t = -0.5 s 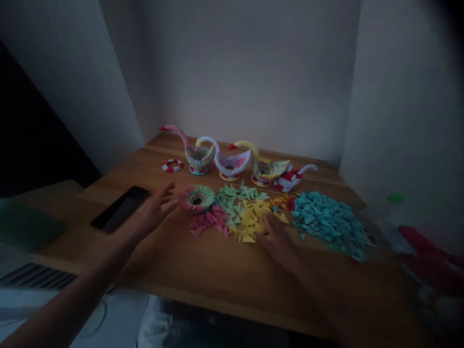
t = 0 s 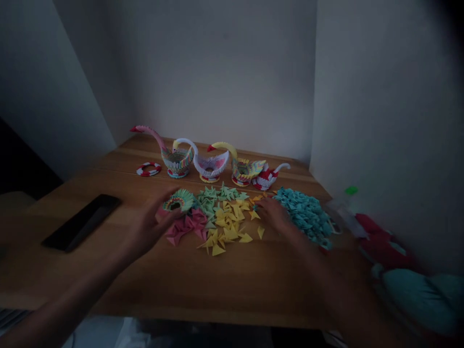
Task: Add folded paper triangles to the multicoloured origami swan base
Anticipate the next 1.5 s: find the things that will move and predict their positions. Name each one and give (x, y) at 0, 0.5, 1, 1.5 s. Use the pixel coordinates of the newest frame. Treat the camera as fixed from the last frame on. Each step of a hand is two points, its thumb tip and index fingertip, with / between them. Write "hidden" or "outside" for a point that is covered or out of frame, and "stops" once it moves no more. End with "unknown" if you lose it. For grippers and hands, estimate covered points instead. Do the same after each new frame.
blue paper triangle: hidden (274, 214) (291, 227) (310, 218)
left hand: (181, 208)/(180, 189) (260, 222)/(268, 209) (286, 231)/(292, 229) (297, 220)/(301, 216)
right hand: (262, 209)/(255, 205) (276, 213)/(271, 210) (292, 232)/(291, 226) (312, 219)/(314, 218)

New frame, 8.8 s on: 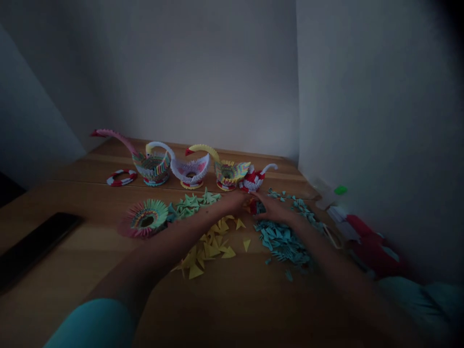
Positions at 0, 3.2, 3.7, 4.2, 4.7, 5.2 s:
pink and green origami swan base: (144, 218) (144, 218) (144, 218) (144, 218) (144, 218) (135, 215)
pile of green paper triangles: (191, 204) (191, 204) (191, 204) (191, 204) (191, 204) (182, 215)

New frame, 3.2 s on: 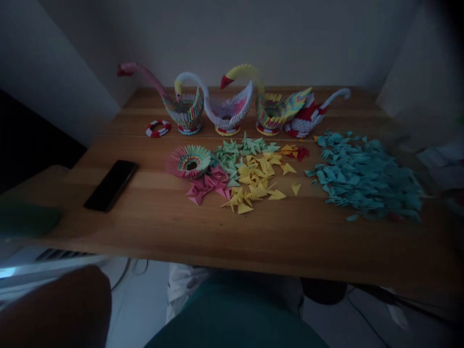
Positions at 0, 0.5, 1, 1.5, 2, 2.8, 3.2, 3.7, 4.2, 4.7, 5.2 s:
pink and green origami swan base: (190, 161) (190, 161) (190, 161) (190, 161) (178, 159) (165, 154) (174, 160) (179, 164) stops
pile of green paper triangles: (237, 154) (237, 154) (237, 154) (237, 154) (222, 161) (221, 183) (221, 194) (227, 188) stops
pile of yellow paper triangles: (255, 180) (255, 180) (255, 180) (255, 180) (254, 188) (254, 204) (254, 212) (262, 200) stops
pile of pink paper triangles: (209, 185) (209, 185) (209, 185) (209, 185) (209, 185) (202, 203) (199, 212) stops

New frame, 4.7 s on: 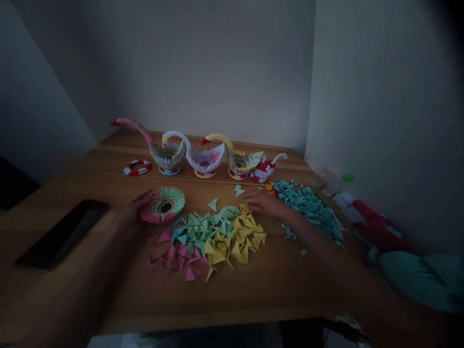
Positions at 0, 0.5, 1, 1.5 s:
right hand: (248, 207)/(239, 205) (248, 205)/(243, 205) (267, 194)/(260, 193) (246, 212)/(242, 213)

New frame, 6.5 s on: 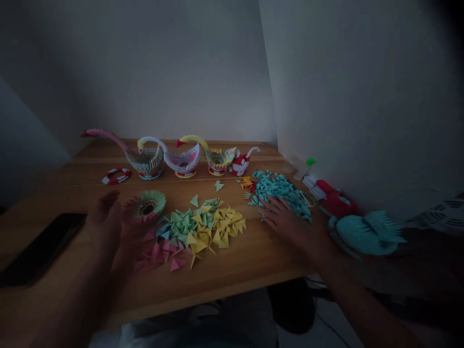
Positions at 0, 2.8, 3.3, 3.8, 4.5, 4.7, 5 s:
left hand: (120, 200)/(118, 191) (198, 215)/(199, 205) (196, 216)/(196, 214) (195, 217)/(197, 215) (194, 217)/(196, 221) (193, 215)/(195, 214) (193, 215)/(195, 216)

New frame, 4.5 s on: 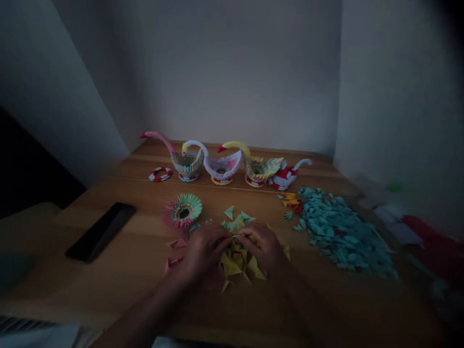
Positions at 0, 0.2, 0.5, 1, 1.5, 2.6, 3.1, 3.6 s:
green paper triangle: (235, 236) (236, 232) (235, 232) (235, 234) hidden (238, 245) (235, 243) hidden
left hand: (233, 238)/(233, 241) (231, 234)/(232, 233) (230, 234)/(232, 236) (230, 235)/(232, 239) (203, 211)/(206, 212) (237, 246)/(235, 248) (234, 244)/(233, 247) (240, 254)/(236, 256)
right hand: (240, 236)/(237, 237) (243, 234)/(239, 233) (243, 235)/(238, 232) (243, 234)/(240, 236) (255, 220)/(248, 217) (239, 243)/(237, 242) (241, 245)/(237, 247) (241, 254)/(239, 256)

